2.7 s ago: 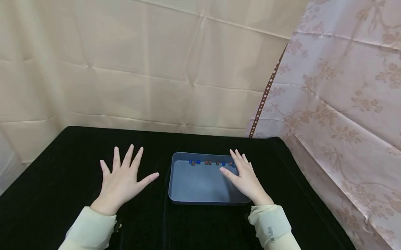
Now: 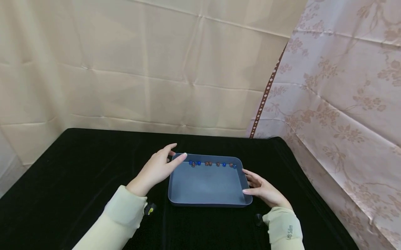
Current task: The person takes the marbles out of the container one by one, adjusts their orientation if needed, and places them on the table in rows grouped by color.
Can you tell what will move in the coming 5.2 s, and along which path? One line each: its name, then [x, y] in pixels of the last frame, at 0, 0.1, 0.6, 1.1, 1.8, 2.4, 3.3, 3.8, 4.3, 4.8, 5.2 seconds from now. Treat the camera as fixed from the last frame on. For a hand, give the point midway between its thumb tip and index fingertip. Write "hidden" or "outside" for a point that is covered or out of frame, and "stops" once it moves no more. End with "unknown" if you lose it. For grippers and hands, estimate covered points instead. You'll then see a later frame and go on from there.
left hand: [181, 149] [182, 148] [185, 145] [189, 148] [197, 154] [198, 160] [195, 166] [195, 166] stops

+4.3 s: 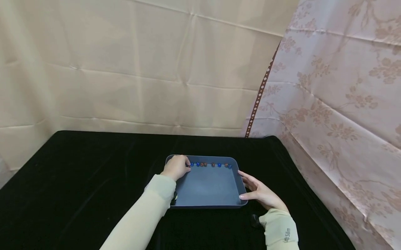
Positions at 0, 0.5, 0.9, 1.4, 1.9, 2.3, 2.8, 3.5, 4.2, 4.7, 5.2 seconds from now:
amber glass marble: hidden hidden hidden hidden hidden [201, 164] [206, 164] [219, 174] [229, 187] [231, 197] [231, 204]
left hand: [191, 167] [191, 169] [190, 170] [192, 172] [199, 169] [202, 166] [208, 165] [223, 175] [232, 188] [234, 198] [234, 206]

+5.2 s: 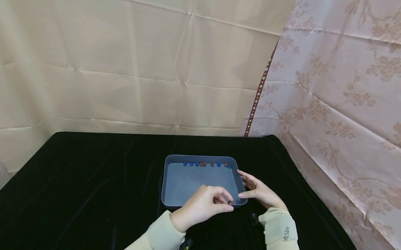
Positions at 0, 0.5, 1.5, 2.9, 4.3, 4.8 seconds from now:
amber glass marble: [231, 203] [230, 209] [229, 218] [222, 226] [220, 225] [219, 225]
left hand: [234, 205] [234, 211] [231, 220] [224, 230] [223, 227] [223, 224]

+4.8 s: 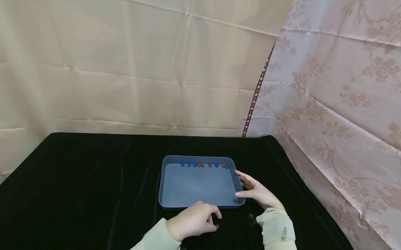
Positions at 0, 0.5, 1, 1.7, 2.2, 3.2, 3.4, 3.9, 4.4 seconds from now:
left hand: [220, 225] [220, 210] [210, 188] [198, 168] [193, 156] [186, 160] [186, 162] [186, 164] [185, 165]

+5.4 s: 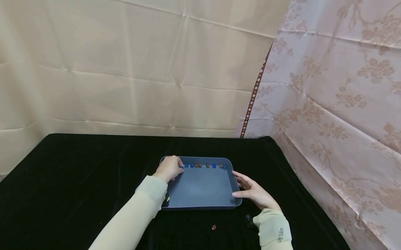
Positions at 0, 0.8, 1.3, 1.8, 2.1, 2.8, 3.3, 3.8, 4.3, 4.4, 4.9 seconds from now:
blue glass marble: [182, 167] [185, 164] [187, 160] [190, 160] [191, 160] [194, 166] [196, 173] [201, 180] [204, 187] [204, 188] [209, 200]
left hand: [184, 169] [188, 165] [191, 162] [194, 162] [194, 162] [197, 168] [199, 174] [204, 181] [207, 188] [207, 190] [213, 202]

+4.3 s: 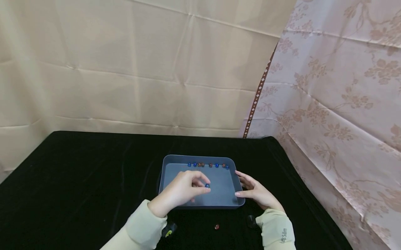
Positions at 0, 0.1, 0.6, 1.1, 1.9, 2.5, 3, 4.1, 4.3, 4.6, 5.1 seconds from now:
blue glass marble: [207, 186] [208, 188] [213, 200] [219, 214] [222, 228] [220, 233] [219, 234] [219, 233] [220, 233] [220, 235] [221, 237]
left hand: [211, 188] [211, 189] [217, 201] [222, 217] [225, 230] [224, 236] [222, 237] [222, 238] stops

